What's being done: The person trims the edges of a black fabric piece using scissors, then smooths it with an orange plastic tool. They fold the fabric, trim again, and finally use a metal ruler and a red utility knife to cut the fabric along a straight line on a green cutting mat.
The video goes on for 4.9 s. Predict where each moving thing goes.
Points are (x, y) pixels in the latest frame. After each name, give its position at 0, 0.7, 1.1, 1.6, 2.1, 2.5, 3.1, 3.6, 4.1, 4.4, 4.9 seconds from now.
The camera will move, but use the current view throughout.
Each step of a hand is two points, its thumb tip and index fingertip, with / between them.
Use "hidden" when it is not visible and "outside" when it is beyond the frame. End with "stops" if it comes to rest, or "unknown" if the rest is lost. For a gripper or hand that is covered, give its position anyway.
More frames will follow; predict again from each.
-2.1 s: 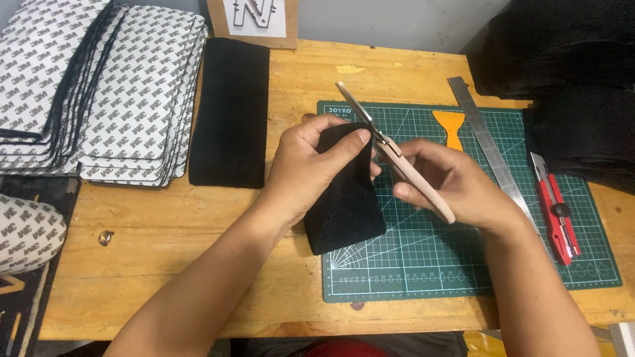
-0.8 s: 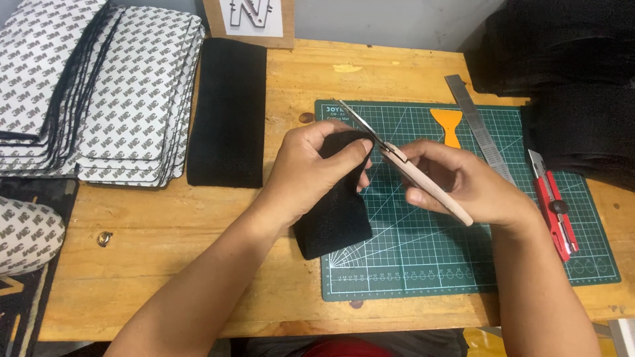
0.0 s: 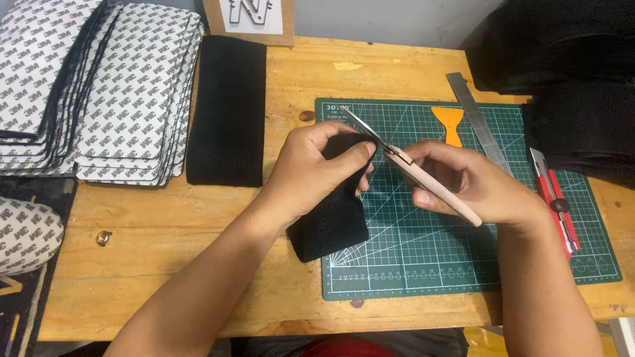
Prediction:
beige-handled scissors: (404, 160) (400, 159) (423, 124) (490, 124) (499, 132) stops
black fabric piece: (333, 201) (331, 203) (339, 202) (347, 202) (355, 203) (379, 171) (435, 138) (432, 131) (454, 102) outside outside
left hand: (373, 146)/(372, 152) (372, 146)/(371, 151) (367, 139)/(380, 117) (367, 137)/(359, 132) (372, 140)/(377, 129) (375, 143)/(351, 95) (384, 166)/(388, 140) (377, 157)/(372, 143) (366, 137)/(357, 117) (362, 137)/(359, 121) (359, 137)/(360, 126)
right hand: (412, 201)/(394, 167) (411, 202)/(393, 165) (418, 158)/(423, 134) (487, 148)/(512, 134) (456, 133)/(458, 118) (388, 188)/(384, 182) (435, 119)/(449, 87) (427, 131)/(424, 123) (435, 121)/(436, 106) (553, 39)/(568, 48) outside

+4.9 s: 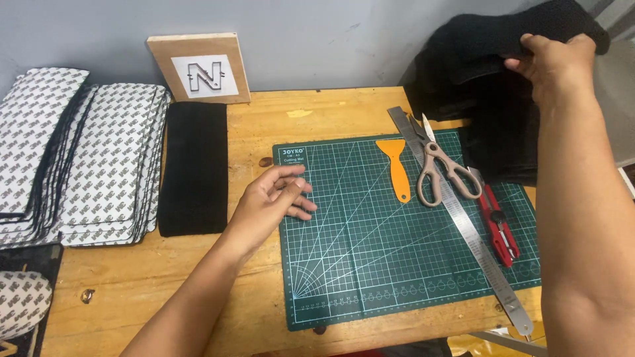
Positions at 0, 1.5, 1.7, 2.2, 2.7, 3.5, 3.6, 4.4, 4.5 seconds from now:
black fabric piece: (516, 38) (480, 54) stops
black fabric piece: (193, 167) (193, 167) (193, 167) (193, 167) (188, 162) (200, 82) (209, 74) (322, 213) (325, 222)
left hand: (301, 182)/(306, 170) (295, 183)/(298, 179) (314, 209)/(290, 229) (325, 212)/(310, 223) (322, 221)/(312, 220) (260, 176)/(222, 155) (263, 174)/(222, 154) (291, 180)/(276, 173) (309, 196)/(290, 186)
right hand: (524, 34)/(551, 39) (493, 26)/(516, 3) (407, 54)/(411, 52) (228, 213)/(194, 193) (200, 203)/(198, 201) (227, 87)/(232, 97) (241, 78)/(242, 86) (372, 256)/(344, 250) (383, 238)/(354, 230)

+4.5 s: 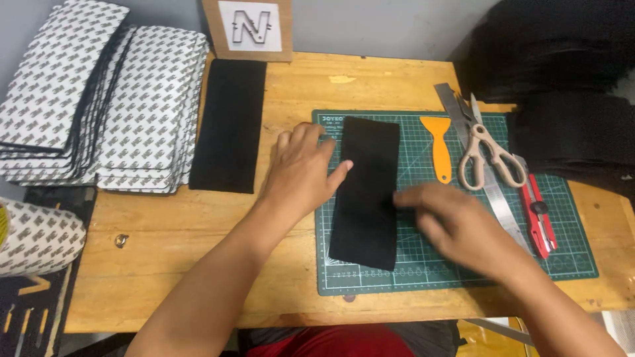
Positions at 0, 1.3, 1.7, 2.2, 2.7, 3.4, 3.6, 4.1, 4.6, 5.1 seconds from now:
black fabric piece: (366, 191) (363, 197) (368, 198) (368, 197) (370, 197) (363, 193) (355, 205) (350, 211) (353, 201) (351, 204)
left hand: (350, 164)/(330, 152) (333, 139)/(338, 130) (347, 164)/(352, 127) (357, 180)/(350, 153) (352, 170)/(335, 141) (340, 143)/(337, 127) (353, 147)/(352, 138) (350, 145)/(348, 143) (336, 147)/(327, 103) (340, 179)/(343, 152)
right hand: (427, 213)/(397, 203) (388, 137)/(391, 129) (393, 143)/(405, 119) (390, 150)/(396, 128) (377, 156)/(392, 137) (388, 143)/(397, 136) (378, 151)/(386, 143) (375, 156)/(380, 149) (374, 174)/(376, 157) (366, 267)/(351, 244)

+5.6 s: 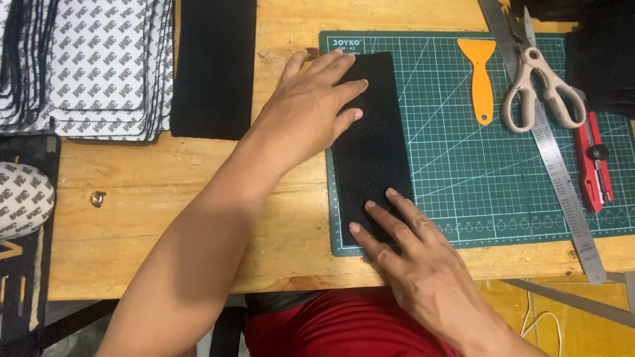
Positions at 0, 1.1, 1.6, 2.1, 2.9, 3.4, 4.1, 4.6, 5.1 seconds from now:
left hand: (358, 114)/(365, 84) (368, 129)/(368, 83) (366, 130)/(368, 83) (360, 125)/(363, 82) (358, 125)/(359, 80) (358, 124)/(358, 80) (355, 123)/(357, 80) (357, 121)/(360, 81) (362, 118)/(388, 84)
right hand: (366, 259)/(352, 227) (351, 288)/(355, 239) (350, 286)/(350, 242) (351, 286)/(347, 244) (350, 286)/(346, 245) (349, 287)/(353, 244) stops

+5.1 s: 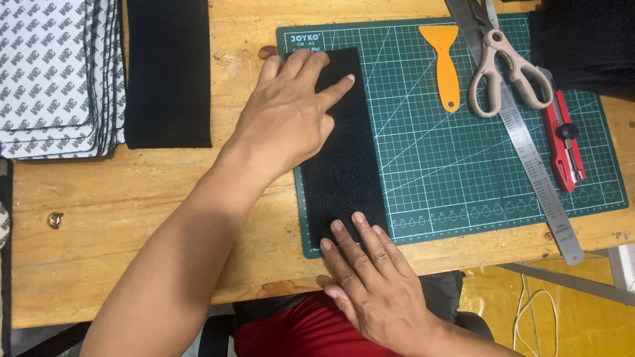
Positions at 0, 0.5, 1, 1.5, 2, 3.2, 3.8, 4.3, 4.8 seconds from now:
black fabric piece: (339, 147) (343, 146) (342, 146) (336, 146) (334, 147) (335, 146) (338, 147) (343, 147) (351, 140)
left hand: (327, 114)/(351, 78) (335, 111)/(352, 73) (337, 114)/(353, 74) (337, 109)/(347, 69) (316, 101)/(330, 62) (304, 98)/(294, 61) (304, 98)/(301, 63) (314, 90)/(312, 52) (340, 162)/(330, 151)
right hand: (326, 288)/(322, 244) (325, 288)/(322, 243) (326, 288)/(322, 244) (324, 288)/(322, 244) (325, 288)/(321, 245) (323, 288)/(321, 245) (324, 288)/(322, 244) (337, 280)/(340, 230) (420, 192)/(429, 159)

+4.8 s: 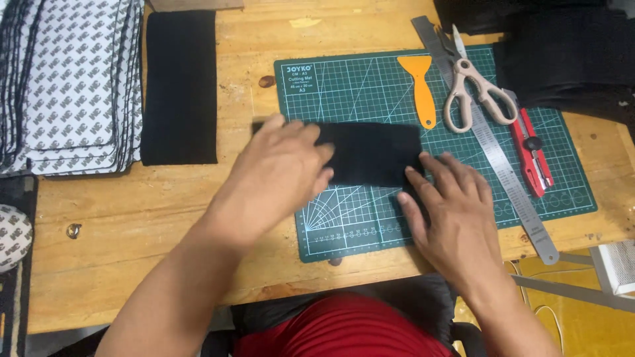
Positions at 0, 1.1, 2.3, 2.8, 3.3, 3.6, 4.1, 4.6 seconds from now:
black fabric piece: (339, 154) (357, 180) (375, 170) (376, 168) (378, 167) (378, 164) (370, 159) (373, 157)
metal ruler: (485, 137) (476, 140) (472, 164) (442, 158) (416, 164) (402, 167) (401, 159) (406, 149)
left hand: (331, 173)/(321, 165) (387, 158)/(374, 117) (396, 141)/(384, 100) (392, 132)/(382, 95) (376, 129)/(379, 97) (376, 115)/(371, 93) (354, 102)/(350, 84) (351, 110)/(346, 86)
right hand: (401, 198)/(409, 169) (529, 264)/(522, 234) (522, 271)/(494, 232) (475, 289)/(481, 232) unknown

